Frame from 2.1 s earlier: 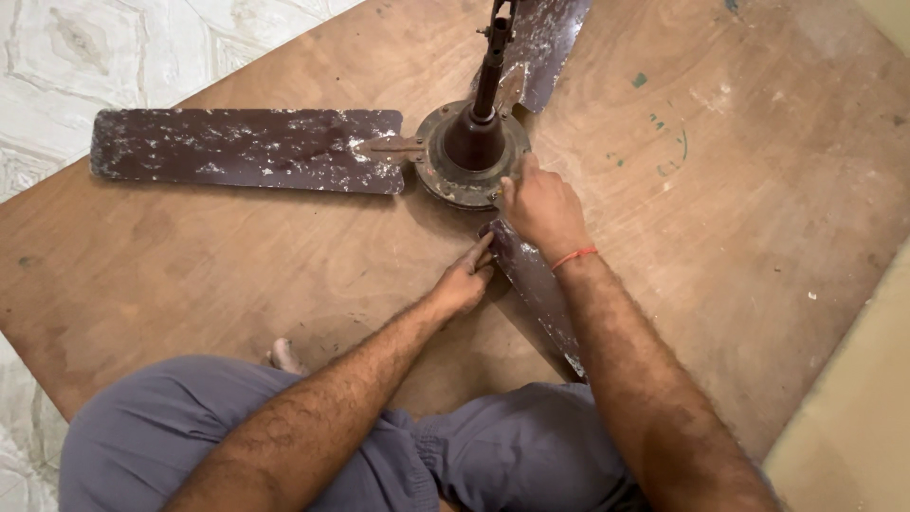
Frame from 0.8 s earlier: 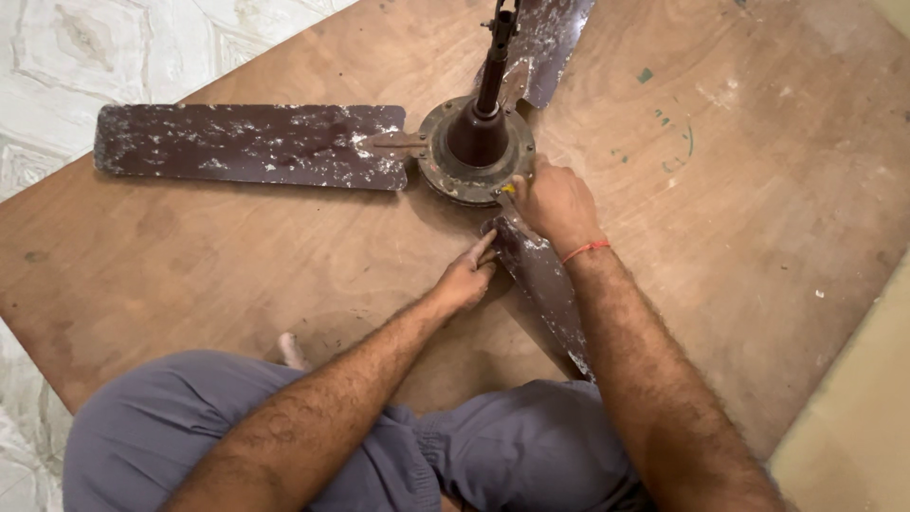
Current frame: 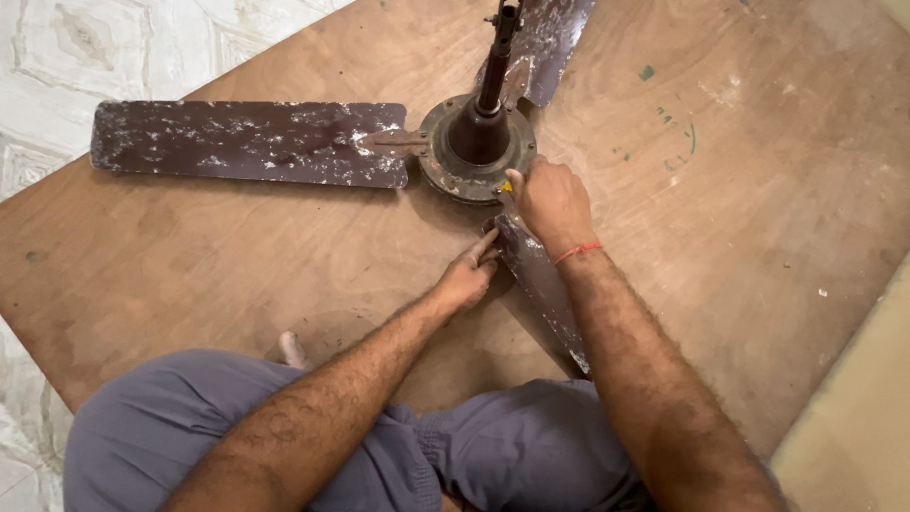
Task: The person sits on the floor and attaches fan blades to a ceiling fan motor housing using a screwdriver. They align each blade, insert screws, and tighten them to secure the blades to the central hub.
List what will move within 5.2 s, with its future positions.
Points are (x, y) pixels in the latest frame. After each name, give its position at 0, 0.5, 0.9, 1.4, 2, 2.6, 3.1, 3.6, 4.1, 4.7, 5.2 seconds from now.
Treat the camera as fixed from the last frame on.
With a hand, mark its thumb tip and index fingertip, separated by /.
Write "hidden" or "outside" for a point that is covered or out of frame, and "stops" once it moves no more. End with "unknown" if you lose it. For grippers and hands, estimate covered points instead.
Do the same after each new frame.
yellow screwdriver: (508, 185) (511, 190) (543, 167) (537, 173) (535, 174) (535, 172) (533, 177) (527, 176) (534, 164) (522, 179) (505, 187)
right hand: (511, 175)/(534, 173) (513, 175)/(527, 175) (551, 170)/(546, 157) (548, 174)/(542, 165) (537, 175)/(542, 168) (530, 173)/(539, 162) (540, 168)/(548, 165) (533, 171)/(551, 169) (535, 166)/(542, 158) (516, 177)/(529, 168) (512, 179)/(521, 172)

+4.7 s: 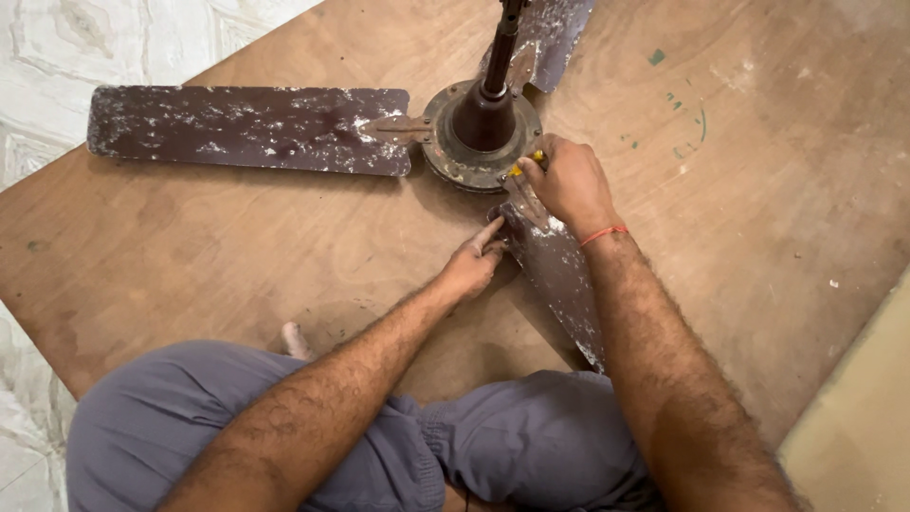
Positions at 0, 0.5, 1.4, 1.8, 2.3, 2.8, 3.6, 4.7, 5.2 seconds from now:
yellow screwdriver: (526, 164) (508, 172) (510, 176) (508, 177) (510, 177) (510, 181) (511, 179) (541, 167) (537, 170)
left hand: (496, 255)/(497, 221) (505, 262)/(509, 228) (505, 264)/(510, 233) stops
right hand: (520, 161)/(534, 152) (516, 164)/(525, 156) (515, 170)/(535, 163) (510, 169)/(531, 163) (512, 169)/(537, 162) (517, 172)/(532, 159) (514, 170)/(539, 175) (559, 171)/(546, 159) (558, 177)/(535, 166)

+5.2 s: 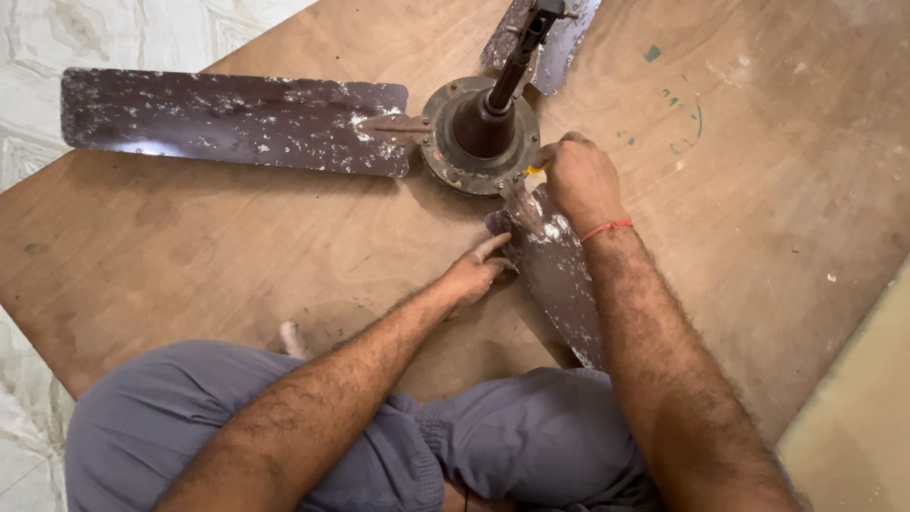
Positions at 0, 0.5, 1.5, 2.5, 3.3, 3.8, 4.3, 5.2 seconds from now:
right hand: (556, 175)/(533, 165) (555, 172)/(534, 162) (538, 162)/(553, 166) (538, 164)/(557, 163) (537, 169)/(553, 158) (536, 166)/(554, 165) (539, 173)/(553, 161) (541, 177)/(555, 168)

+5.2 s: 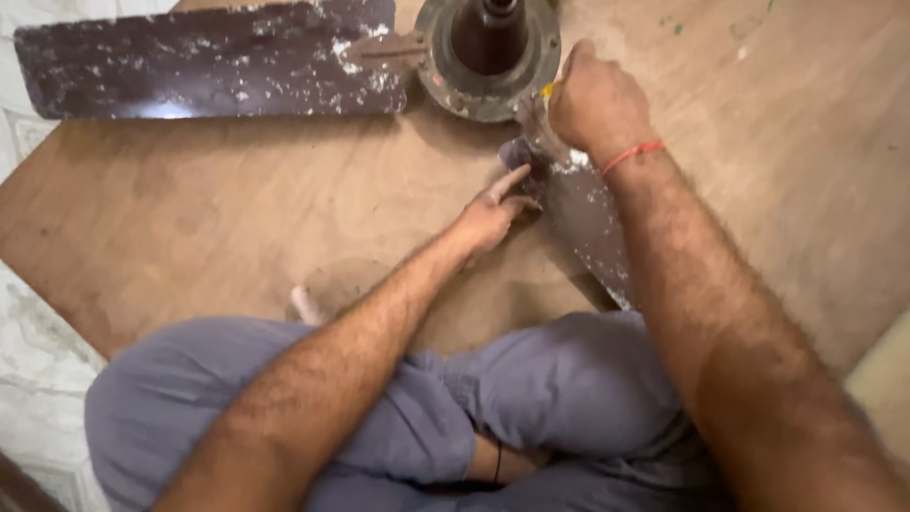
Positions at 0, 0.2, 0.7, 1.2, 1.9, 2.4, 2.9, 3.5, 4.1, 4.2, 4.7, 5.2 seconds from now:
brown three-blade ceiling fan: (488, 46) (493, 27) outside outside outside outside outside outside stops
yellow screwdriver: (549, 91) (550, 93) (550, 86) (561, 74) (574, 75) (573, 71) (575, 72) (565, 75) (563, 76) (562, 75) (547, 76) (547, 85)
right hand: (565, 88)/(583, 74) (567, 85)/(583, 78) (558, 77)/(576, 101) (565, 78)/(579, 73) (597, 78)/(577, 64) (597, 74)/(576, 60) (602, 72)/(577, 58) (591, 76)/(567, 62) (582, 76)/(579, 72) (575, 75)/(580, 71) (565, 77)/(553, 60) (562, 84)/(551, 69)

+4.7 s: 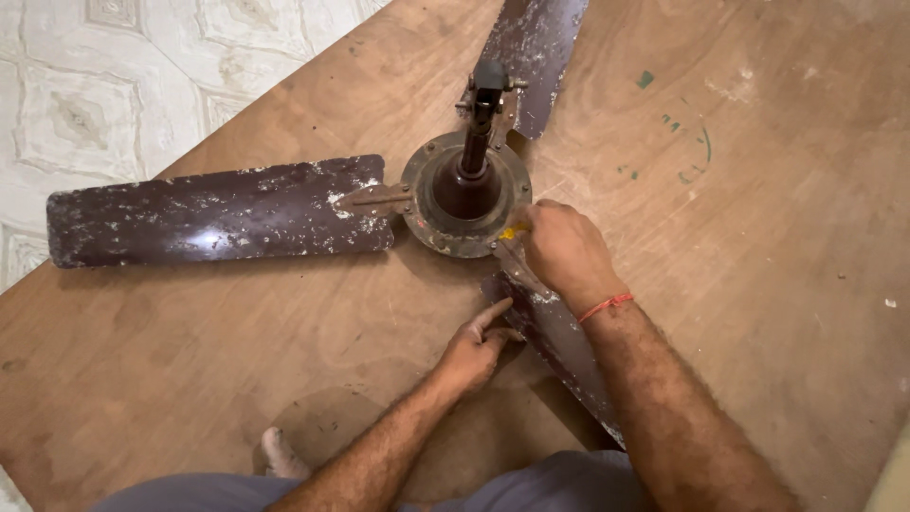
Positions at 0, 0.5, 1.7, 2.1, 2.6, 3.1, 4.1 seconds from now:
brown three-blade ceiling fan: (466, 193) (470, 193) (467, 194) (471, 194) (467, 204) (465, 271) (465, 271)
yellow screwdriver: (512, 232) (513, 238) hidden hidden (508, 228) (546, 335) (512, 351)
left hand: (501, 334)/(511, 299) (499, 340)/(509, 302) (505, 338)/(515, 299) (513, 332)/(518, 300) (509, 327)/(515, 289) (498, 315)/(499, 299) (359, 319)/(351, 282)
right hand: (528, 234)/(516, 218) (525, 238)/(516, 225) (513, 231)/(522, 230) (498, 232)/(520, 231) (513, 240)/(519, 228) (558, 341)/(567, 336) (525, 350)/(546, 345)

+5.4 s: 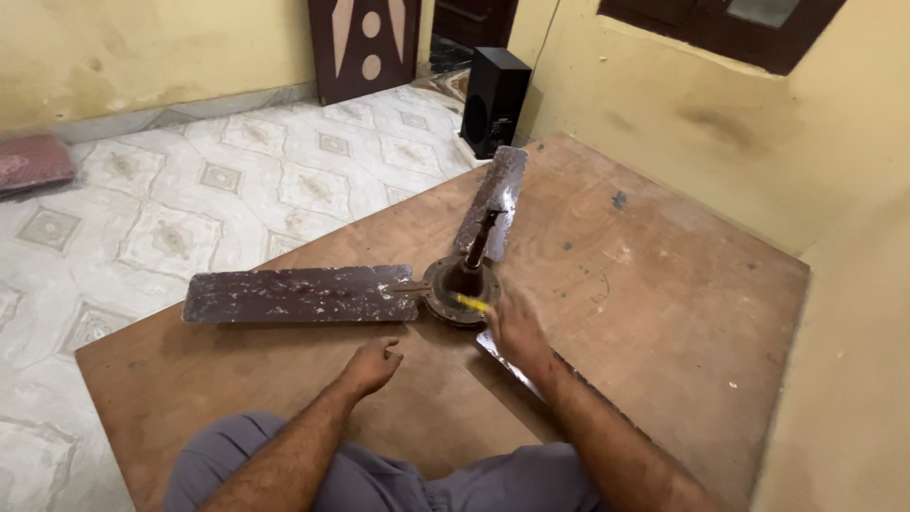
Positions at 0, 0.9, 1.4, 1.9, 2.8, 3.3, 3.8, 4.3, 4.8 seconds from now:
brown three-blade ceiling fan: (461, 287) (462, 288) (460, 288) (442, 285) (428, 300) (436, 298) (451, 276) (457, 271) (447, 262)
yellow screwdriver: (475, 303) (486, 251) (491, 356) (502, 352) (503, 354) (503, 357) (486, 364) (468, 376) (481, 327)
left hand: (398, 355)/(393, 338) (477, 214)/(482, 200) (479, 206)/(487, 190) (451, 198)/(452, 187) (421, 225)/(426, 191) (433, 231)/(435, 187) (454, 287)/(445, 258) (452, 304)/(447, 283) (447, 297)/(443, 282)
right hand: (486, 312)/(493, 296) (492, 249)/(497, 231) (495, 365)/(510, 356) (524, 351)/(524, 347) (525, 348)/(526, 341) (526, 349)/(526, 344) (510, 359)/(514, 355) (496, 376)/(496, 377) (471, 332)/(493, 332)

